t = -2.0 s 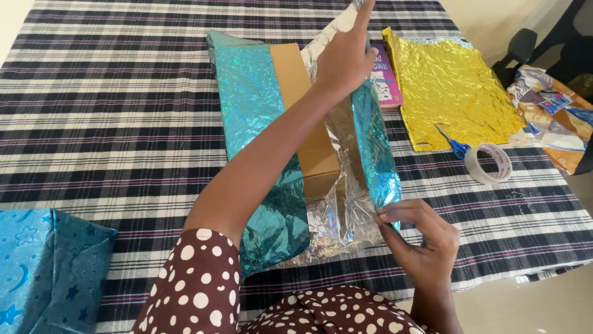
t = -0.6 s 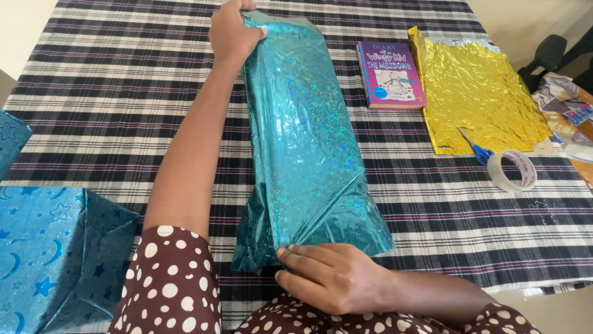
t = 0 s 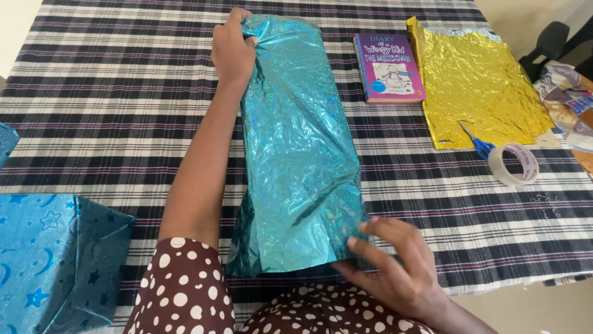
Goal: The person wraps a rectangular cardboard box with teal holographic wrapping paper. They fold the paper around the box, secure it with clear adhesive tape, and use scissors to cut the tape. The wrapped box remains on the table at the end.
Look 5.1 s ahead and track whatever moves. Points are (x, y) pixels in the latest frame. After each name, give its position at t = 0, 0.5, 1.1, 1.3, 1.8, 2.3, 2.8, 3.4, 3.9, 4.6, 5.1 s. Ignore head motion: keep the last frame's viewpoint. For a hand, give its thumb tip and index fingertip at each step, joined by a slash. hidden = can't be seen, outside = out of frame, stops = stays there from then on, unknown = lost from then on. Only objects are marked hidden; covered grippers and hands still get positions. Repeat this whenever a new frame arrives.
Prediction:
cardboard box in teal holographic wrapping paper: (298, 144) (297, 138) (299, 136) (298, 137) (303, 136) (303, 111) (307, 115) (316, 111) (313, 116) stops
left hand: (254, 40)/(247, 16) (252, 39)/(231, 10) (248, 35)/(237, 26) (247, 37)/(246, 37) (229, 43)/(229, 51) (224, 108)/(215, 105) (245, 134)/(195, 125) (254, 130)/(207, 80) (315, 133)/(307, 97) (317, 150)/(300, 118) (317, 151)/(302, 119)
right hand: (345, 260)/(352, 240) (357, 252)/(351, 240) (313, 288)/(297, 261) (310, 281)/(303, 245) (309, 263)/(320, 204) (421, 146)/(397, 143) (454, 117)/(454, 105) (429, 154)/(452, 122) (437, 156)/(437, 147) (476, 126)/(445, 123) (437, 121)/(431, 118)

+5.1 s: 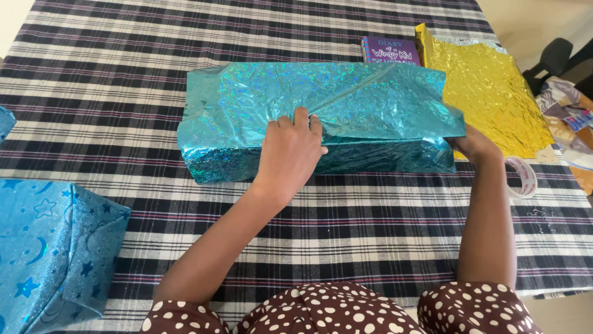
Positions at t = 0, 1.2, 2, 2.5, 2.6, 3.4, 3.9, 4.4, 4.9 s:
right hand: (441, 128)/(435, 124) (420, 120)/(416, 112) (466, 110)/(458, 94) (455, 167)/(448, 137) (450, 168)/(447, 152) (461, 161)/(449, 133) (460, 156)/(457, 130) (461, 152)/(457, 127) (450, 161)/(451, 144)

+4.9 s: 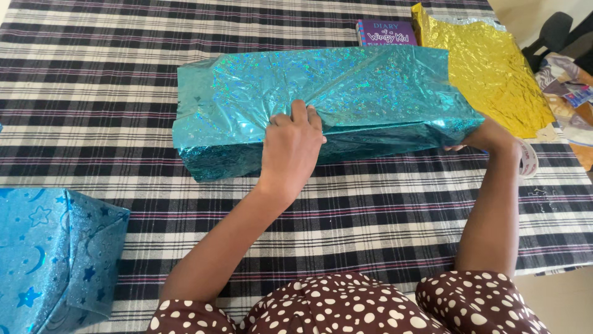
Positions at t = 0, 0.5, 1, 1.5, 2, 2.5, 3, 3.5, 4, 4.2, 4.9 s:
cardboard box in teal holographic wrapping paper: (320, 108) (319, 108) (319, 107) (317, 109) (317, 111) (315, 110) (309, 108) (306, 106) (308, 103) (305, 112) (308, 110)
left hand: (320, 136)/(304, 108) (320, 136)/(303, 108) (319, 137)/(304, 107) (321, 139)/(304, 109) (319, 140)/(303, 111) (320, 144)/(304, 111) (318, 141)/(302, 108) (317, 138)/(301, 107) (317, 148)/(306, 108) (308, 145)/(303, 111) (303, 145)/(302, 147)
right hand: (448, 146)/(449, 129) (454, 151)/(448, 138) (450, 155)/(452, 149) (467, 158)/(465, 148) (474, 174)/(474, 159) (510, 177)/(500, 162) (560, 193)/(559, 195) (545, 205)/(565, 216) (559, 209)/(591, 216) (555, 191)/outside (348, 141)/(346, 134)

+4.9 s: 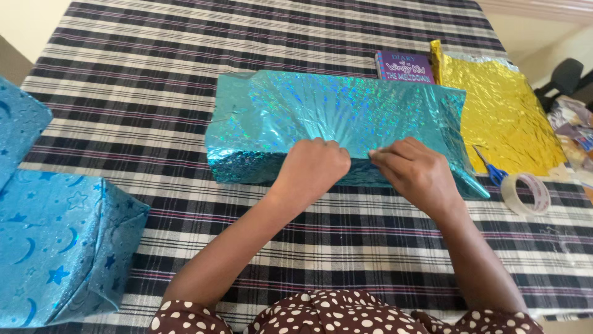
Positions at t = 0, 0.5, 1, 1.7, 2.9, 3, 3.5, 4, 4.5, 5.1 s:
roll of clear adhesive tape: (525, 195) (525, 195) (525, 195) (525, 195) (525, 195) (525, 195) (525, 195) (525, 195) (525, 195) (537, 170)
left hand: (329, 164)/(328, 166) (329, 169)/(327, 169) (332, 152)/(328, 155) (316, 167)/(318, 158) (299, 156)/(305, 153) (297, 158)/(303, 157) (303, 180)/(306, 175) (347, 150)/(344, 148) (347, 158)/(337, 156) (348, 163)/(342, 158)
right hand: (375, 165)/(374, 158) (372, 172)/(374, 161) (374, 163)/(380, 161) (377, 162)/(379, 156) (379, 156)/(372, 143) (379, 157)/(374, 145) (375, 157)/(380, 153) (379, 166)/(375, 155) (469, 141)/(472, 137) (523, 183)/(541, 173)

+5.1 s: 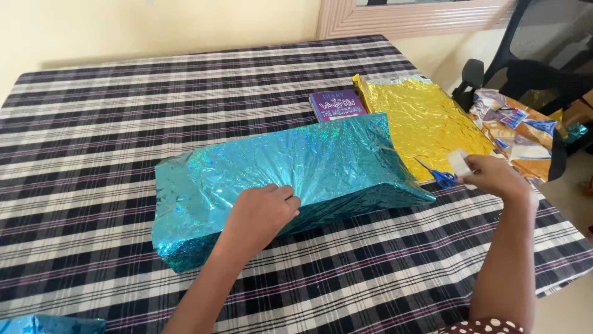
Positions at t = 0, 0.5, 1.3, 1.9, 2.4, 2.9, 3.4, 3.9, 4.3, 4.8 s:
cardboard box in teal holographic wrapping paper: (283, 184) (280, 184) (269, 192) stops
roll of clear adhesive tape: (462, 169) (378, 185) (322, 222) (315, 225) (312, 222) (305, 221) (309, 222) (314, 226) (310, 221) (313, 220)
left hand: (296, 214)/(290, 210) (320, 221)/(309, 188) (330, 237)/(327, 231) (312, 244)/(313, 238) (297, 234)/(301, 236) (304, 243)/(306, 237) (301, 241)/(310, 235) (302, 235)/(324, 212) (299, 236)/(316, 223) (314, 229)/(324, 212)
right hand: (459, 180)/(470, 167) (420, 201)/(400, 194) (372, 233)/(350, 207) (362, 235)/(339, 206) (348, 231)/(329, 206) (345, 229)/(328, 202) (355, 228)/(334, 204) (358, 229)/(336, 205) (350, 229)/(334, 205) (355, 226)/(337, 201)

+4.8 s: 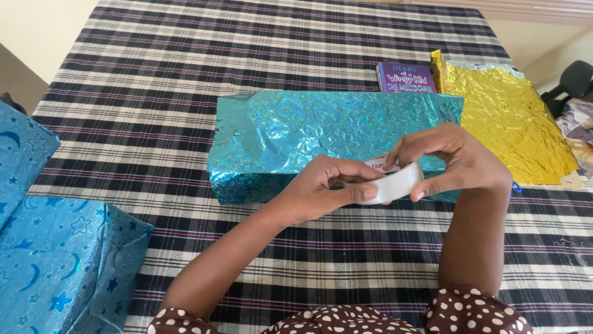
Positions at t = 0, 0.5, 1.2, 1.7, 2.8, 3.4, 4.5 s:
roll of clear adhesive tape: (384, 181) (390, 149) (389, 139) (382, 139) (406, 164) (397, 193) (362, 227)
left hand: (374, 193)/(384, 181) (358, 163)/(351, 133) (345, 147)/(340, 140) (342, 148)/(337, 140) (336, 160)/(344, 171) (350, 163)/(362, 175) (337, 159)/(350, 159)
right hand: (417, 202)/(402, 173) (406, 191)/(414, 158) (380, 181)/(404, 162) (380, 180)/(400, 156) (456, 184)/(438, 167) (480, 210)/(411, 176) (373, 199)/(390, 176)

